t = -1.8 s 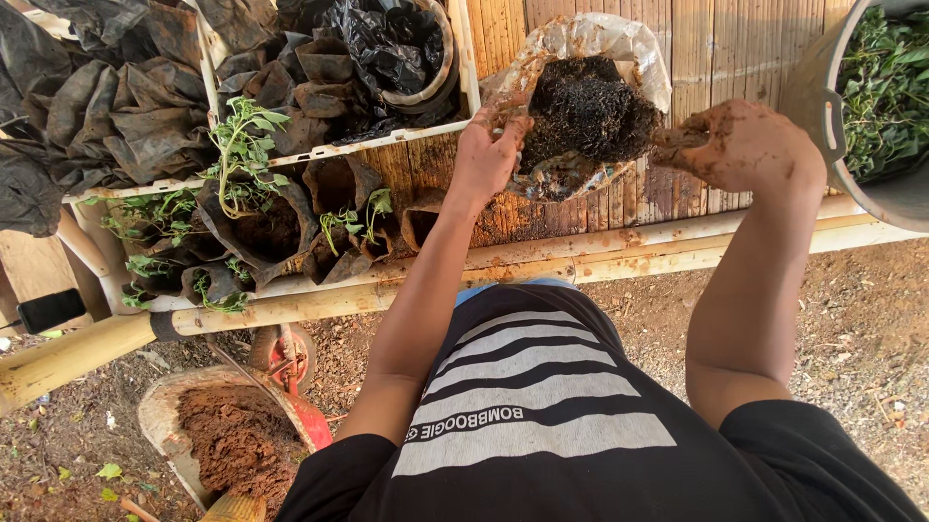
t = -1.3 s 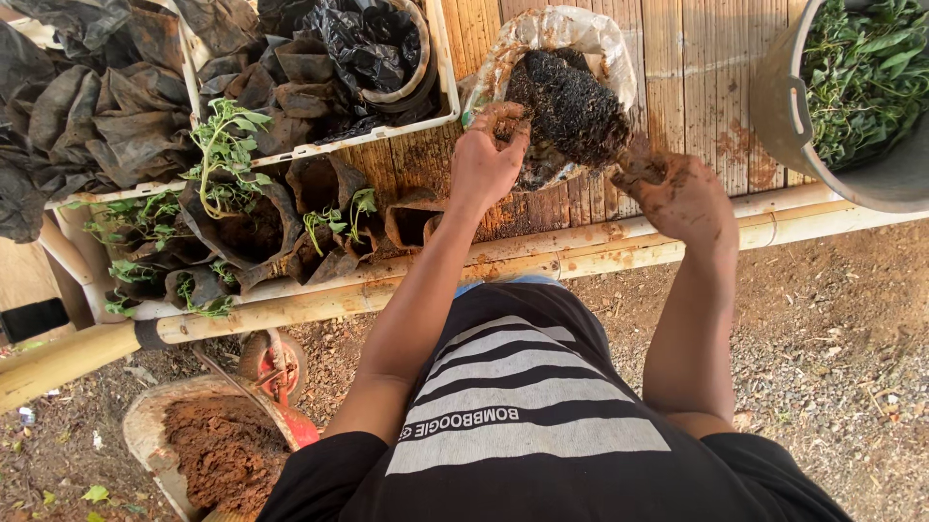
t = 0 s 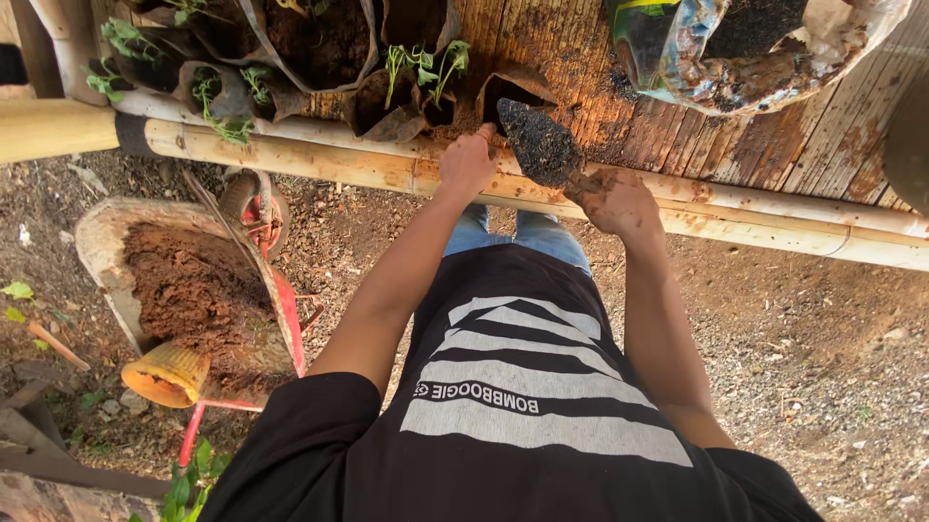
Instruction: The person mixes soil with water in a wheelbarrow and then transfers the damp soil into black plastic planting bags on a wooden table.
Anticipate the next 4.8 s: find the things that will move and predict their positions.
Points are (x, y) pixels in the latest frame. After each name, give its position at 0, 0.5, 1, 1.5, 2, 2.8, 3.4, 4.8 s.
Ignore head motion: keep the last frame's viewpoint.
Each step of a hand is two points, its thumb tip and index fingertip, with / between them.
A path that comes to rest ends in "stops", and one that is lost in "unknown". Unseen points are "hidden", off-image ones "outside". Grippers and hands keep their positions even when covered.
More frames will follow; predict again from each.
garden trowel with wooden handle: (547, 149) (530, 110) (536, 110) (538, 102) (538, 104) (552, 104) (567, 104) (552, 87)
left hand: (495, 157)/(491, 125) (487, 164)/(489, 133) (481, 162)/(489, 134) (473, 156)/(495, 126) (472, 165)/(493, 131) (479, 163)/(495, 131) (492, 154)/(505, 129) (519, 161)/(518, 142)
right hand: (567, 186)/(590, 197) (554, 137)/(568, 135) (568, 136)/(578, 127) (575, 127)/(579, 130) (572, 116)/(581, 115) (591, 111)/(601, 105) (612, 104)/(618, 99) (585, 156)/(576, 102)

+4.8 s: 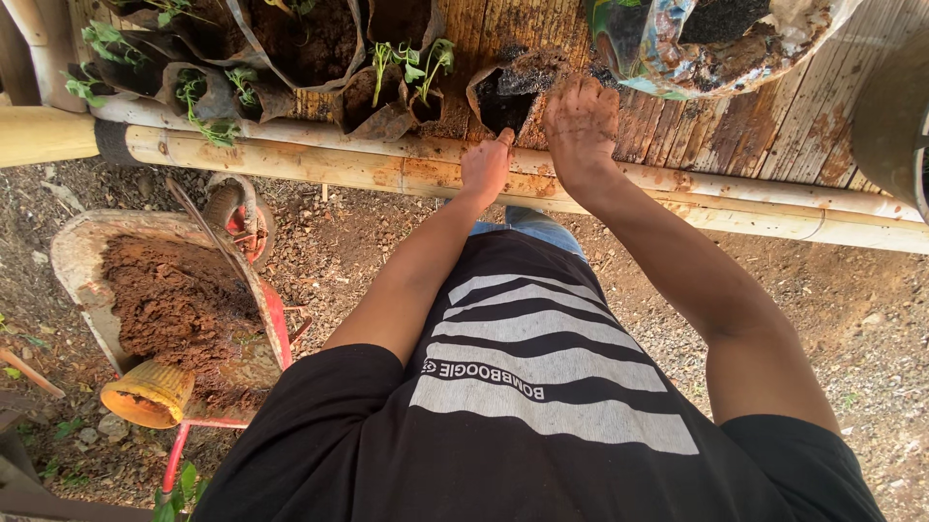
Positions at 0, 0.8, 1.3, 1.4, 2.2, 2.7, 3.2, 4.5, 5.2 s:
garden trowel with wooden handle: (539, 74) (562, 103) (579, 136) (578, 138) (563, 127) (564, 138) (564, 138) (564, 138) hidden
small muddy black planting bag: (502, 100) (500, 101) (509, 105) (510, 104) (508, 101) (504, 99) (507, 88) (357, 294) (230, 379)
left hand: (507, 151)/(506, 134) (496, 159)/(495, 131) (494, 170)/(476, 137) (495, 171)/(476, 138) (491, 125)/(467, 128) (478, 131)/(475, 145) (490, 124)/(482, 134) (357, 310)/(359, 313) (243, 398)/(263, 402)
right hand: (573, 139)/(563, 86) (588, 151)/(579, 144) (589, 182)/(594, 173) (595, 182)/(595, 171) (557, 160)/(568, 152) (498, 115)/(526, 128) (531, 99)/(547, 53) (368, 278)/(359, 267) (221, 359)/(229, 353)

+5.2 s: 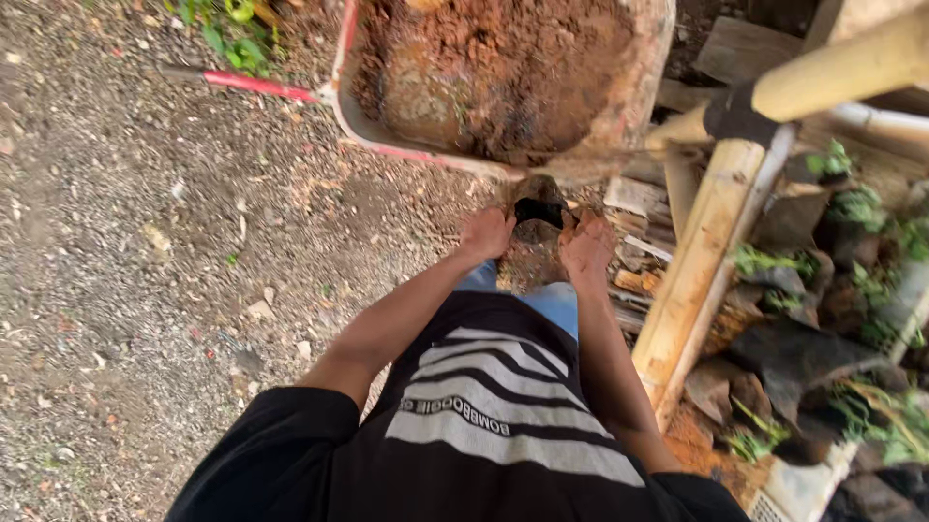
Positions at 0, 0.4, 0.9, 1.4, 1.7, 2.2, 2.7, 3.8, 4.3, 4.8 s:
small muddy black planting bag: (539, 212) (515, 147) (491, 93) (464, 60) (463, 63) (455, 75) (450, 69) (451, 65) (450, 76) (450, 76)
left hand: (515, 221)/(493, 231) (492, 144)/(482, 148) (466, 95)/(456, 108) (439, 47)/(433, 57) (439, 52)/(431, 58) (430, 63)/(424, 68) (439, 77)/(429, 54) (425, 87)/(433, 73) (423, 69)/(433, 59) (506, 121)/(520, 111)
right hand: (571, 217)/(573, 225) (551, 134)/(556, 134) (523, 73)/(530, 65) (493, 53)/(496, 61) (485, 59)/(491, 58) (470, 74)/(489, 67) (470, 67)/(473, 42) (470, 63)/(478, 44) (483, 93)/(503, 84) (546, 183)/(563, 181)

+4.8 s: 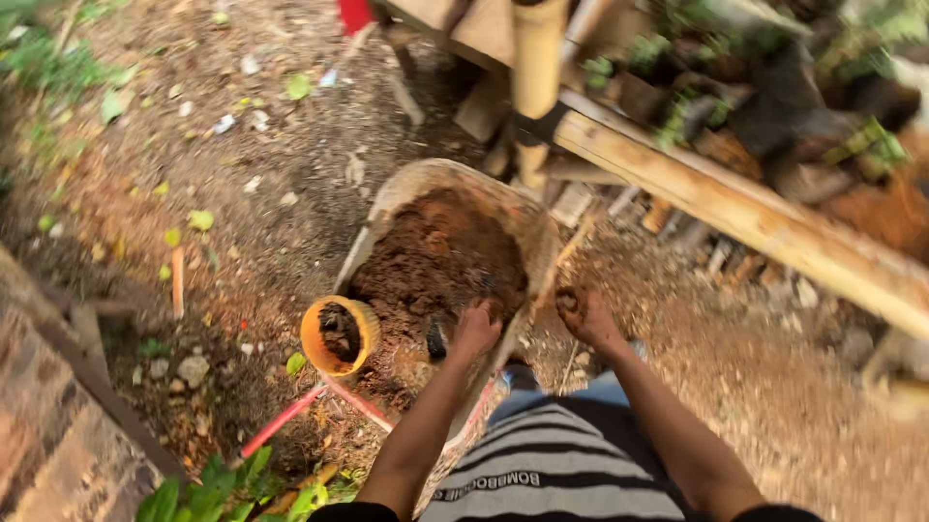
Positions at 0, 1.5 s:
left hand: (499, 322)/(493, 307) outside
right hand: (559, 304)/(560, 290) outside

